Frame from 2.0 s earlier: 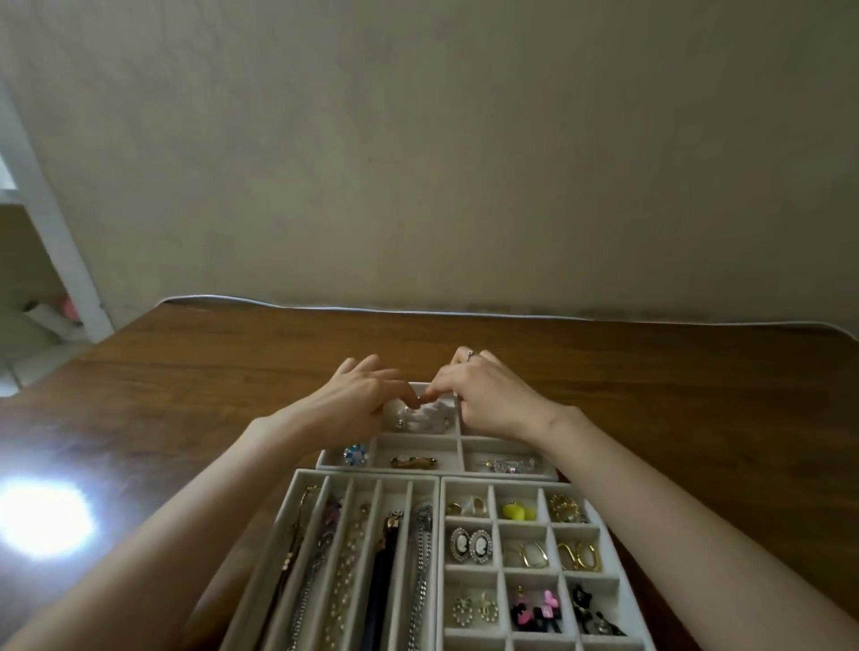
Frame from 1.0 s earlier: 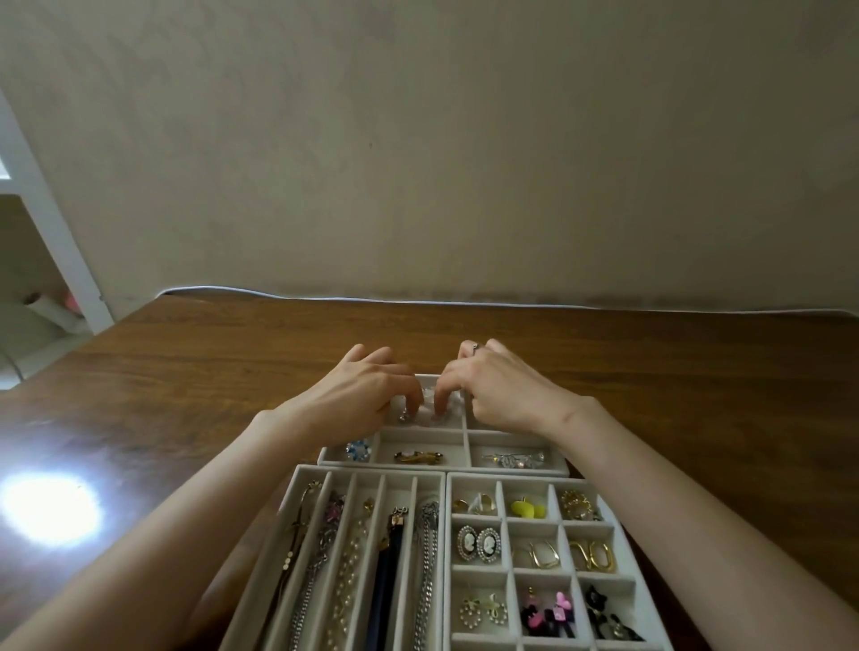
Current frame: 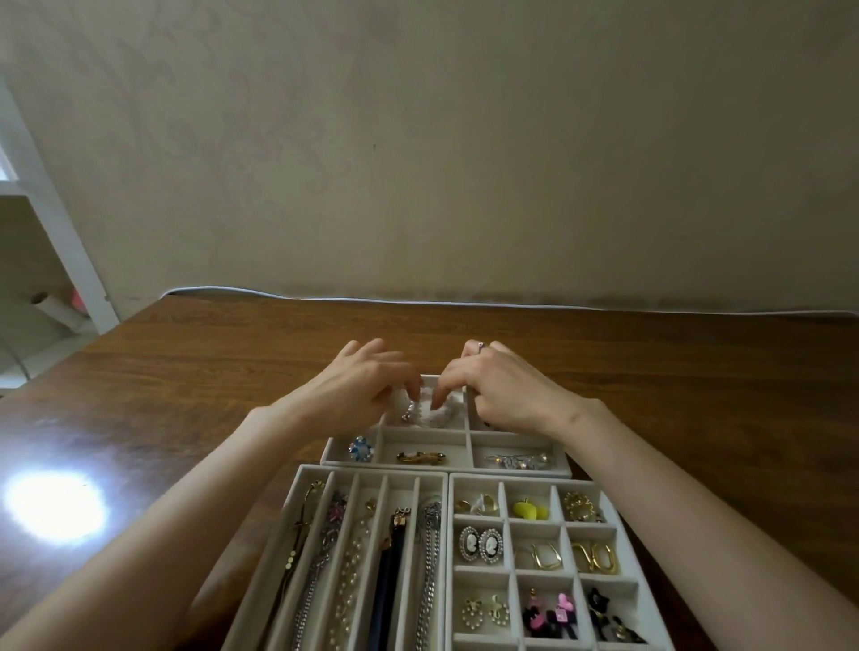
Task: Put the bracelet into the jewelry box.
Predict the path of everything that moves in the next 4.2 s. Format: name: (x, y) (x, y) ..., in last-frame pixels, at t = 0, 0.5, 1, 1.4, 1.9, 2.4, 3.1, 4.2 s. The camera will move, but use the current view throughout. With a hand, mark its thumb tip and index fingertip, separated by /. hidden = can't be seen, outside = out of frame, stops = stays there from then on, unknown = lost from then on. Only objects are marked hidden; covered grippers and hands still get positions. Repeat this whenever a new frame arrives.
black ribbon choker: (387, 585) (387, 585) (387, 585) (387, 585) (387, 585) (387, 585) (387, 585) (382, 650)
left hand: (395, 386)/(422, 391) (369, 373)/(372, 369) (381, 398)/(376, 386) (377, 407)/(368, 397) (359, 443)/(353, 435) (370, 434)/(355, 430) (358, 440)/(345, 419) (359, 487)/(339, 493)
right hand: (478, 387)/(426, 400) (460, 371)/(404, 385) (460, 382)/(420, 397) (439, 409)/(422, 416) (415, 455)/(423, 451) (418, 451)/(419, 447) (502, 434)/(498, 433) (375, 523)/(378, 495)

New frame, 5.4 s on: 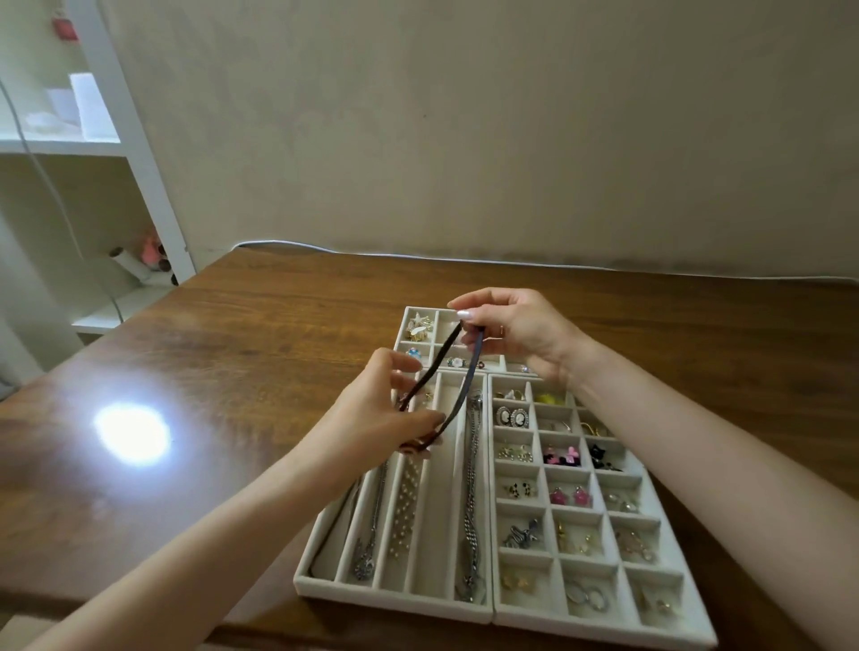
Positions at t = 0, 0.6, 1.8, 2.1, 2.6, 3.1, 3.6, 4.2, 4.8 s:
black ribbon choker: (448, 383) (450, 396) (433, 370) (443, 401) (448, 420) (444, 442) (448, 460) (448, 457) (452, 465)
left hand: (440, 411)/(425, 369) (455, 425)/(440, 365) (414, 402)/(406, 387) (425, 426)/(412, 418) (437, 466)/(423, 470) (453, 497)/(443, 469) (457, 520)/(462, 517) (464, 525)/(459, 497) (455, 532)/(441, 522)
right hand: (463, 319)/(451, 313) (476, 330)/(453, 304) (493, 354)/(467, 332) (467, 348)/(462, 342) (474, 368)/(459, 356) (444, 389)/(441, 373) (444, 406)/(439, 383) (444, 392)/(439, 381) (474, 382)/(453, 397)

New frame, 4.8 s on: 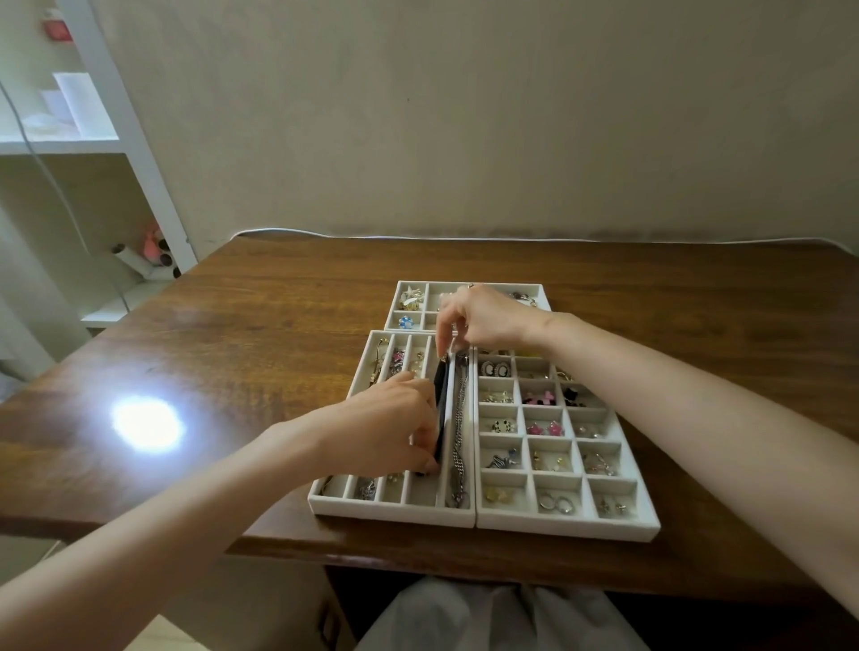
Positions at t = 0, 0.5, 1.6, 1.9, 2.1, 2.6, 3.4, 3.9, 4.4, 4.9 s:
black ribbon choker: (439, 403) (433, 402) (433, 404) (430, 421) (430, 421) (430, 421) (432, 413) stops
pearl and gold necklace: (417, 361) (417, 361) (417, 361) (417, 361) (417, 361) (417, 361) (417, 361) (417, 361) (417, 361) (408, 418)
left hand: (445, 462)/(433, 455) (452, 454)/(459, 452) (455, 493)/(462, 467) (447, 481)/(464, 456) (436, 413)/(445, 412) (425, 453)/(470, 479) (388, 380)/(451, 364) (397, 382)/(451, 370) (409, 370)/(450, 362) (394, 378)/(383, 371)
right hand: (461, 342)/(442, 355) (466, 340)/(446, 360) (472, 341)/(448, 358) (461, 338)/(438, 339) (464, 338)/(460, 341) (478, 316)/(452, 340) (456, 314)/(449, 327) (430, 333)/(437, 339) (434, 330)/(430, 331) (408, 354)/(414, 351)

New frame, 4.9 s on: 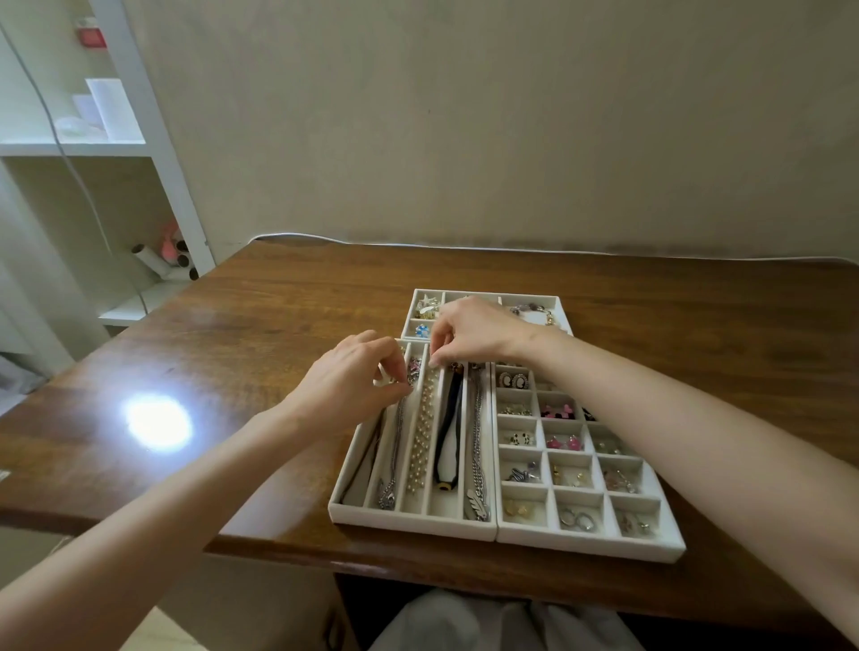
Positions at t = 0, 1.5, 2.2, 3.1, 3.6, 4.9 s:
pearl and gold necklace: (423, 427) (432, 351) (402, 308) (439, 264) (446, 273) (432, 293)
left hand: (412, 386)/(401, 379) (431, 344)/(419, 314) (401, 262)/(415, 254) (444, 302)/(442, 303) (402, 332)/(400, 326) (390, 254)/(399, 267)
right hand: (425, 362)/(431, 360) (462, 300)/(452, 296) (459, 323)/(449, 314) (452, 226)/(452, 241) (484, 225)/(483, 238) (466, 277)/(466, 288)

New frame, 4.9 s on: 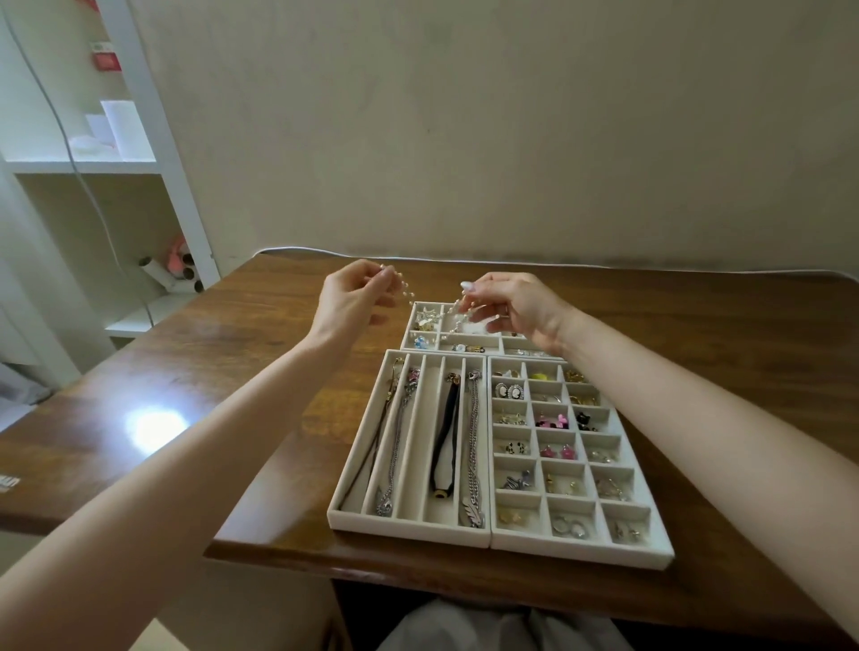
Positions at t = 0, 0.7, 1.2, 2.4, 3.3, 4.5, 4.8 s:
pearl and gold necklace: (429, 306) (424, 330) (435, 317) (423, 387) (425, 416) (419, 442) (419, 442)
left hand: (389, 268)/(398, 280) (431, 287)/(434, 284) (442, 283)/(451, 278) (404, 429)/(402, 435) (422, 506)/(427, 466) (389, 425)/(377, 419) (392, 421)/(382, 413)
right hand: (463, 290)/(463, 301) (436, 314)/(425, 275) (429, 264)/(430, 260) (442, 342)/(439, 340) (431, 375)/(425, 357) (416, 354)/(417, 354) (411, 375)/(420, 369)

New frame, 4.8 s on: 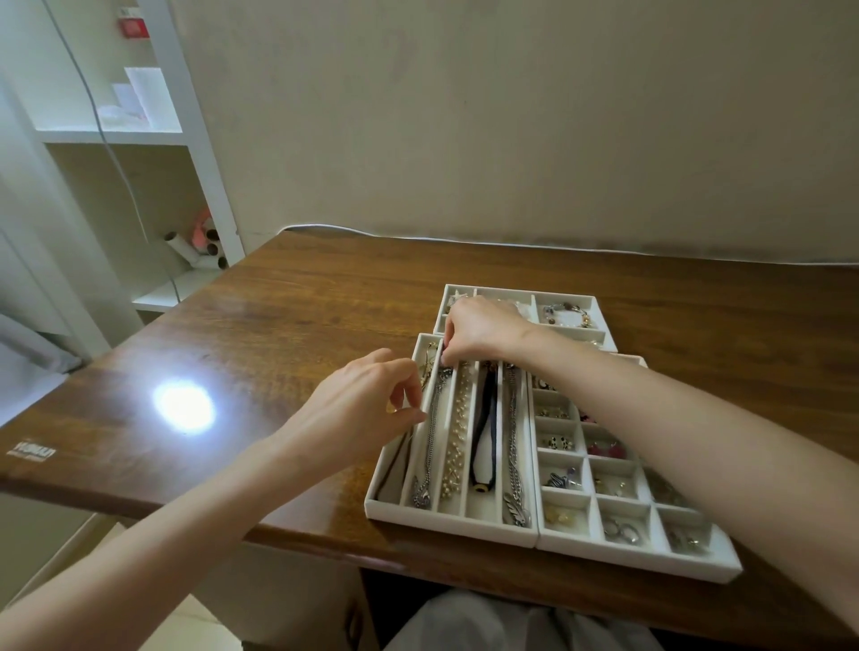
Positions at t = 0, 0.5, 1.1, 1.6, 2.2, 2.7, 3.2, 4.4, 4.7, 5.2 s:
silver chain necklace with pink charm: (431, 435) (431, 431) (434, 415) (450, 379) (458, 345) (431, 323) (430, 324) (444, 314) (453, 318) (468, 282)
left hand: (429, 409)/(420, 400) (424, 354)/(420, 351) (444, 337)/(445, 333) (436, 308)/(441, 302) (426, 306)/(423, 297) (421, 334)/(419, 293) (401, 255)/(428, 274) (405, 350)/(392, 357) (449, 330)/(429, 301) (433, 313)/(448, 322)
right hand: (444, 360)/(453, 355) (440, 352)/(444, 345) (437, 307)/(440, 304) (448, 312)/(439, 306) (445, 283)/(441, 277) (445, 266)/(434, 250) (452, 279)/(435, 259) (496, 258)/(489, 257) (474, 265)/(458, 255) (512, 240)/(506, 227)

